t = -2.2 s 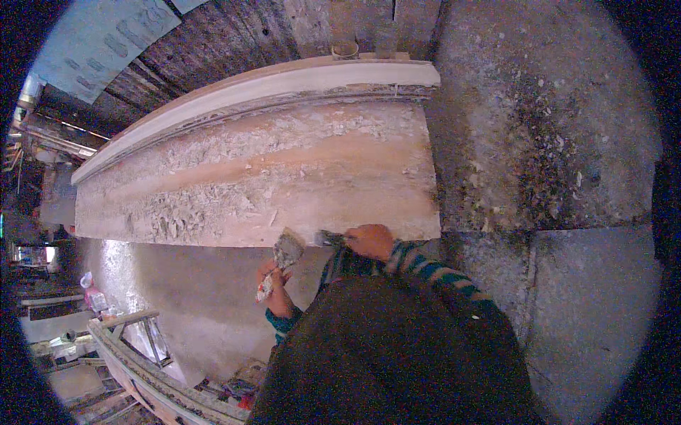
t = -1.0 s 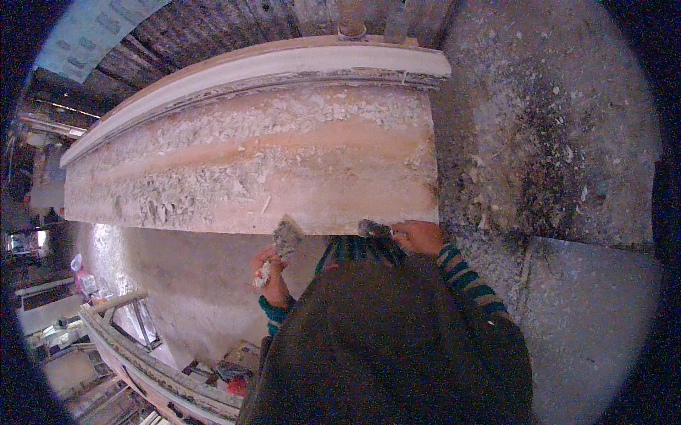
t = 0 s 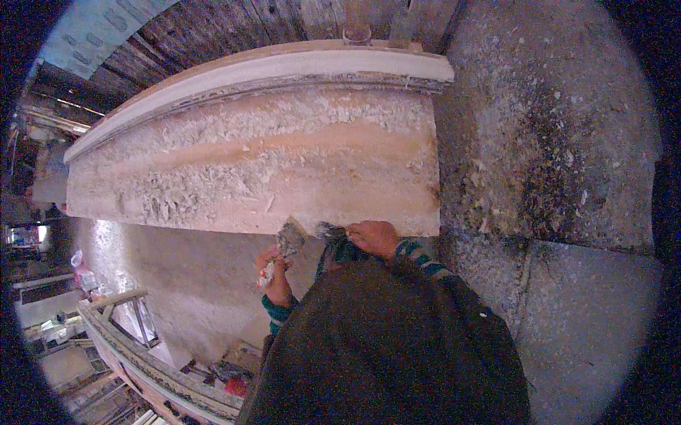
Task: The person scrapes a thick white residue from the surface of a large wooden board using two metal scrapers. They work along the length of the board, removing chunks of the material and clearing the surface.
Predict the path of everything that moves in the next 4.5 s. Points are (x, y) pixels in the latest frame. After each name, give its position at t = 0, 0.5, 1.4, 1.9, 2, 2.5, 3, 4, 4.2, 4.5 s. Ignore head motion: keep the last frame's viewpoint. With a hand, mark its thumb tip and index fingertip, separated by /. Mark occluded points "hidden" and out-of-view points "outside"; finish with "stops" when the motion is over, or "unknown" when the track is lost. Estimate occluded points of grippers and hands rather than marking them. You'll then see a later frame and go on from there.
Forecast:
wide residue-caked brush with white handle: (284, 248) (358, 237) (309, 213) (429, 181) (415, 166) (385, 138) (351, 136) (309, 116) (240, 131) (263, 163)
narrow dark metal scraper: (336, 232) (424, 203) (426, 178) (460, 180) (471, 191) (444, 198) (439, 201) (432, 199) (429, 166) (436, 152)
left hand: (277, 258)/(275, 252) (354, 237)/(356, 233) (302, 214)/(304, 211) (423, 181)/(422, 176) (413, 167)/(411, 166) (380, 136)/(379, 137) (344, 136)/(343, 139) (307, 110)/(306, 119) (238, 128)/(237, 130) (247, 165)/(246, 169)
right hand: (350, 240)/(350, 231) (435, 216)/(439, 205) (437, 187)/(439, 181) (464, 191)/(469, 183) (473, 203)/(478, 197) (449, 212)/(453, 203) (446, 214)/(450, 205) (441, 216)/(447, 209) (436, 180)/(441, 176) (442, 159)/(445, 159)

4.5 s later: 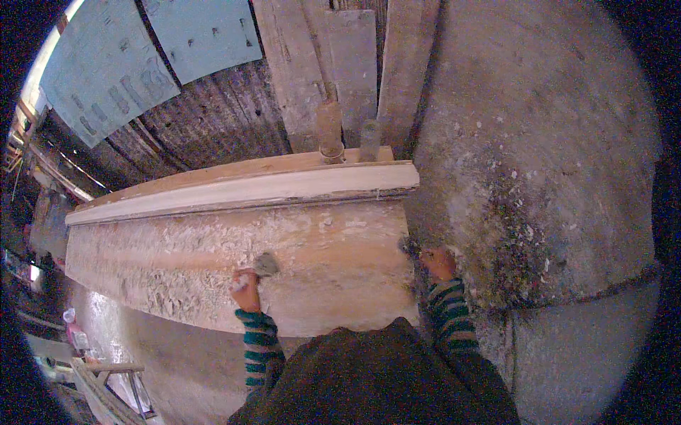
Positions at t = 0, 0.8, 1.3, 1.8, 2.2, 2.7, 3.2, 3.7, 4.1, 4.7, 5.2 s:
wide residue-caked brush with white handle: (259, 271) (276, 306) stops
narrow dark metal scraper: (413, 250) (391, 232) (389, 229) (382, 237) (350, 228) (371, 222) (392, 230) (372, 228) (378, 229) (355, 229) (359, 233)
left hand: (244, 272)/(243, 275) (272, 305)/(271, 307) (273, 304)/(270, 304) (273, 302)/(271, 303) (275, 301)/(273, 302) (277, 303)/(273, 302) (275, 299)/(273, 298) stops
right hand: (418, 256)/(421, 254) (402, 235)/(407, 230) (395, 232)/(402, 226) (395, 239)/(401, 235) (357, 232)/(365, 225) (378, 227)/(387, 222) (399, 234)/(410, 230) (382, 229)/(391, 223) (387, 231)/(393, 225) (361, 235)/(369, 229) (364, 241)/(371, 234)

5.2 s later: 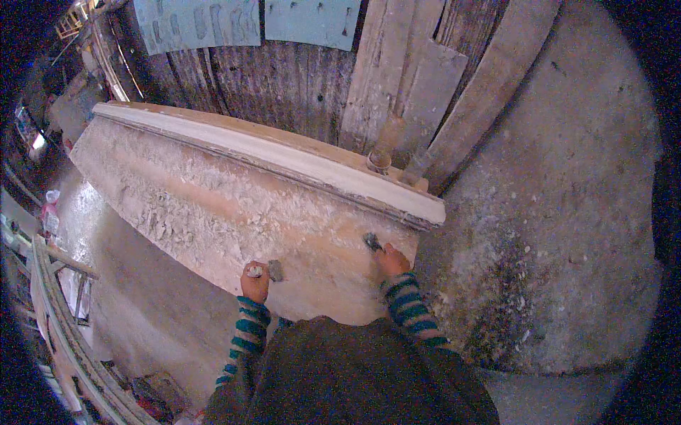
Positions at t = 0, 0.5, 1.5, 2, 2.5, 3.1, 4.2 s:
narrow dark metal scraper: (373, 243) (405, 254) (417, 253) (413, 248) (399, 248) (412, 244) (401, 244)
right hand: (375, 253)/(383, 250) (408, 262)/(414, 258) (421, 260)/(426, 258) (420, 256)/(424, 252) (409, 255)/(410, 251) (420, 254)/(426, 251) (408, 253)/(408, 243)

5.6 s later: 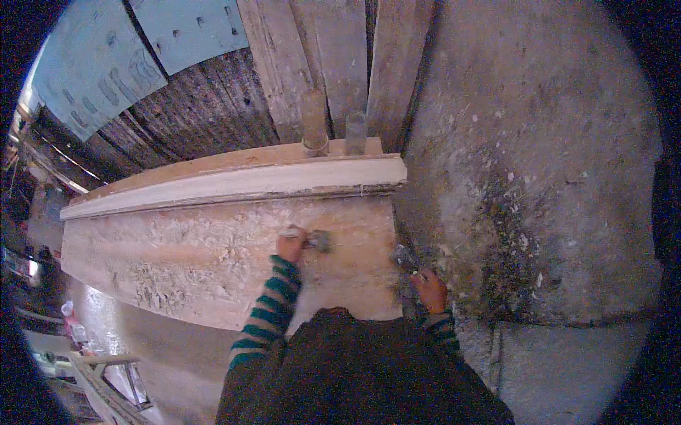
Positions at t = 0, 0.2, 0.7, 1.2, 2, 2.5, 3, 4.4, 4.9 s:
wide residue-caked brush with white handle: (309, 239) (234, 243) (354, 224) (300, 223) (300, 221) (335, 216) (342, 214) (238, 239) (219, 315)
narrow dark metal scraper: (408, 261) (391, 251) (401, 246) (394, 245) (405, 244) (413, 260) (399, 251) (376, 218) (322, 215)
left hand: (306, 233)/(305, 236) (234, 239)/(234, 240) (355, 220)/(352, 224) (299, 222)/(298, 222) (298, 223)/(297, 220) (328, 212)/(329, 212) (338, 214)/(338, 214) (236, 244)/(235, 245) (211, 321)/(211, 324)
right hand: (410, 275)/(421, 272) (397, 265)/(405, 263) (408, 260)/(416, 256) (401, 258)/(408, 254) (410, 259)/(417, 254) (416, 274)/(423, 272) (406, 264)/(414, 258) (384, 225)/(392, 223) (333, 217)/(337, 212)

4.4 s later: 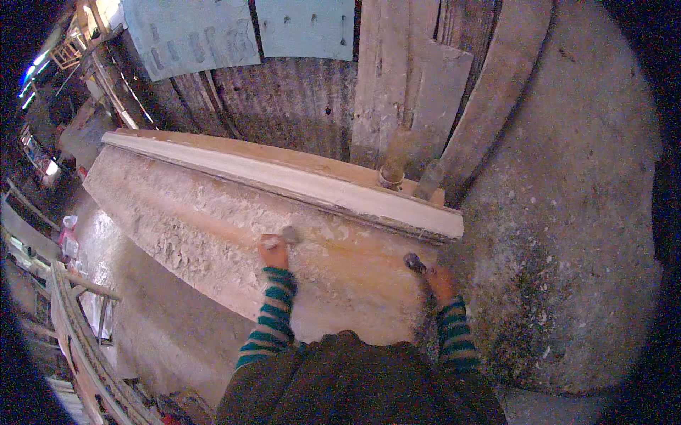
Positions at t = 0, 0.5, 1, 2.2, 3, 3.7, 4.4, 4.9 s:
wide residue-caked brush with white handle: (283, 238) (241, 301) (263, 287) stops
narrow dark metal scraper: (417, 265) (373, 246) (353, 233) (360, 239) (357, 237) (356, 232) (375, 253) (354, 247)
left hand: (280, 242)/(278, 243) (231, 304)/(229, 307) (262, 287)/(257, 287) stops
right hand: (423, 273)/(429, 273) (384, 251)/(387, 247) (362, 242)/(366, 236) (365, 245)/(376, 240) (358, 241)/(363, 232) (363, 241)/(370, 242) (383, 257)/(386, 248) (361, 254)/(372, 252)

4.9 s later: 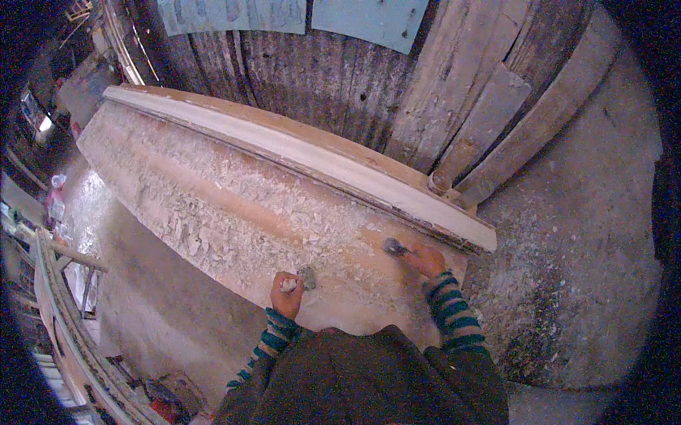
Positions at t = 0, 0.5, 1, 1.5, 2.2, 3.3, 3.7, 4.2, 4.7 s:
narrow dark metal scraper: (397, 248) (382, 237) (370, 242) (347, 248) (342, 233) (347, 235) (382, 253) (319, 242) (305, 218)
right hand: (405, 256)/(412, 255) (391, 248)/(399, 246) (375, 249)/(385, 249) (353, 252)/(361, 252) (344, 234)/(353, 233) (352, 241)/(357, 238) (390, 260)/(398, 260) (326, 254)/(332, 240) (305, 225)/(315, 223)

